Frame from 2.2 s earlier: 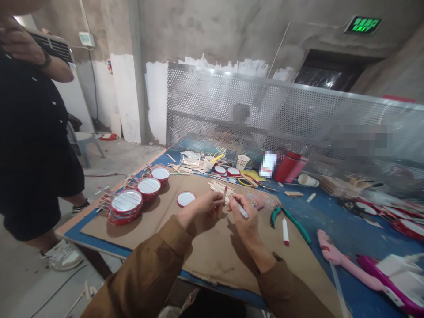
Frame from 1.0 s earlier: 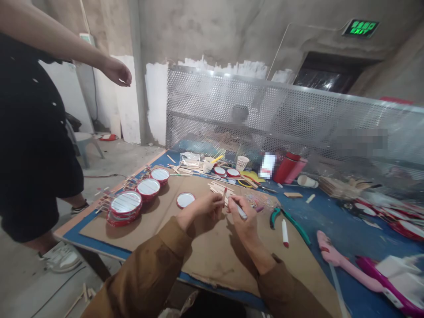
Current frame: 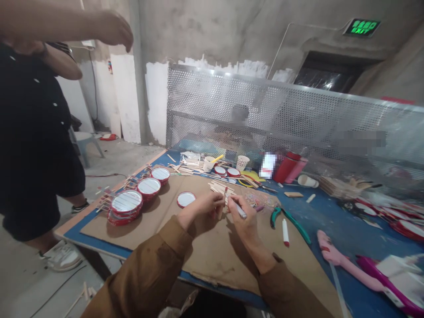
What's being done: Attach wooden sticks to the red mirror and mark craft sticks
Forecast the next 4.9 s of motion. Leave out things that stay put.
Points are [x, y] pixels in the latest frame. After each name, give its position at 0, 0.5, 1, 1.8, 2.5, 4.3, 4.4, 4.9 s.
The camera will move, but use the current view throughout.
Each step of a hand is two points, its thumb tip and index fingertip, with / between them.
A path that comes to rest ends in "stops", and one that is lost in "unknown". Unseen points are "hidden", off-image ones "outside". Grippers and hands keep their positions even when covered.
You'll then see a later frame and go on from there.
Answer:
light gray marker: [239, 209] [240, 209] [240, 209] [240, 209] [240, 209] [240, 209] [242, 209] [283, 182]
right hand: [230, 199]/[228, 201] [231, 199]/[229, 200] [232, 199]/[229, 200] [232, 199]/[229, 200] [231, 199]/[229, 200] [231, 200]/[228, 201] [232, 200]/[229, 200] [286, 174]/[286, 175]

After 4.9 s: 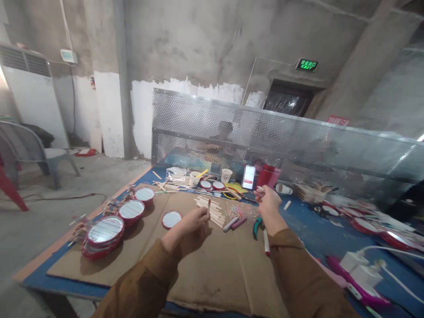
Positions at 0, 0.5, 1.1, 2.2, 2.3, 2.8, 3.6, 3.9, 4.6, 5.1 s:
light gray marker: [260, 193] [253, 194] [228, 227] [225, 224] [227, 224] [226, 224] [225, 224] stops
right hand: [262, 186]/[262, 186] [254, 190]/[256, 192] [218, 214]/[216, 215] [217, 214]/[215, 217] [218, 213]/[216, 217] [218, 213]/[216, 216] [215, 214]/[213, 215] [216, 213]/[213, 216] [217, 214]/[215, 216] [214, 215]/[212, 218]

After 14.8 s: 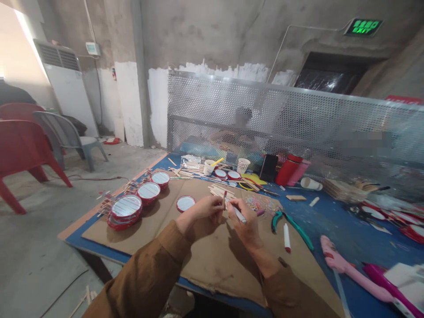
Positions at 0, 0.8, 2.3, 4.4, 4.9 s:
light gray marker: [238, 215] [234, 225] stops
right hand: [230, 204]/[227, 206] [254, 196]/[251, 195] [273, 181]/[276, 171] [271, 175]/[275, 163] [276, 176]/[284, 165]

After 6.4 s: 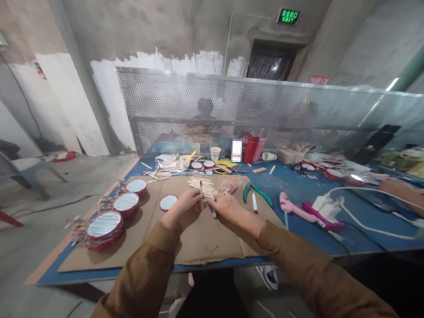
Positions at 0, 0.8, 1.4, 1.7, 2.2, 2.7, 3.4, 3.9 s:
light gray marker: [213, 211] [208, 192] [223, 185] [232, 188] [221, 195] stops
right hand: [215, 204]/[210, 202] [208, 190]/[207, 188] [215, 182]/[213, 181] [218, 180]/[217, 183] [209, 191]/[209, 193] [207, 192]/[206, 193] [207, 191]/[207, 192] [209, 190]/[209, 191]

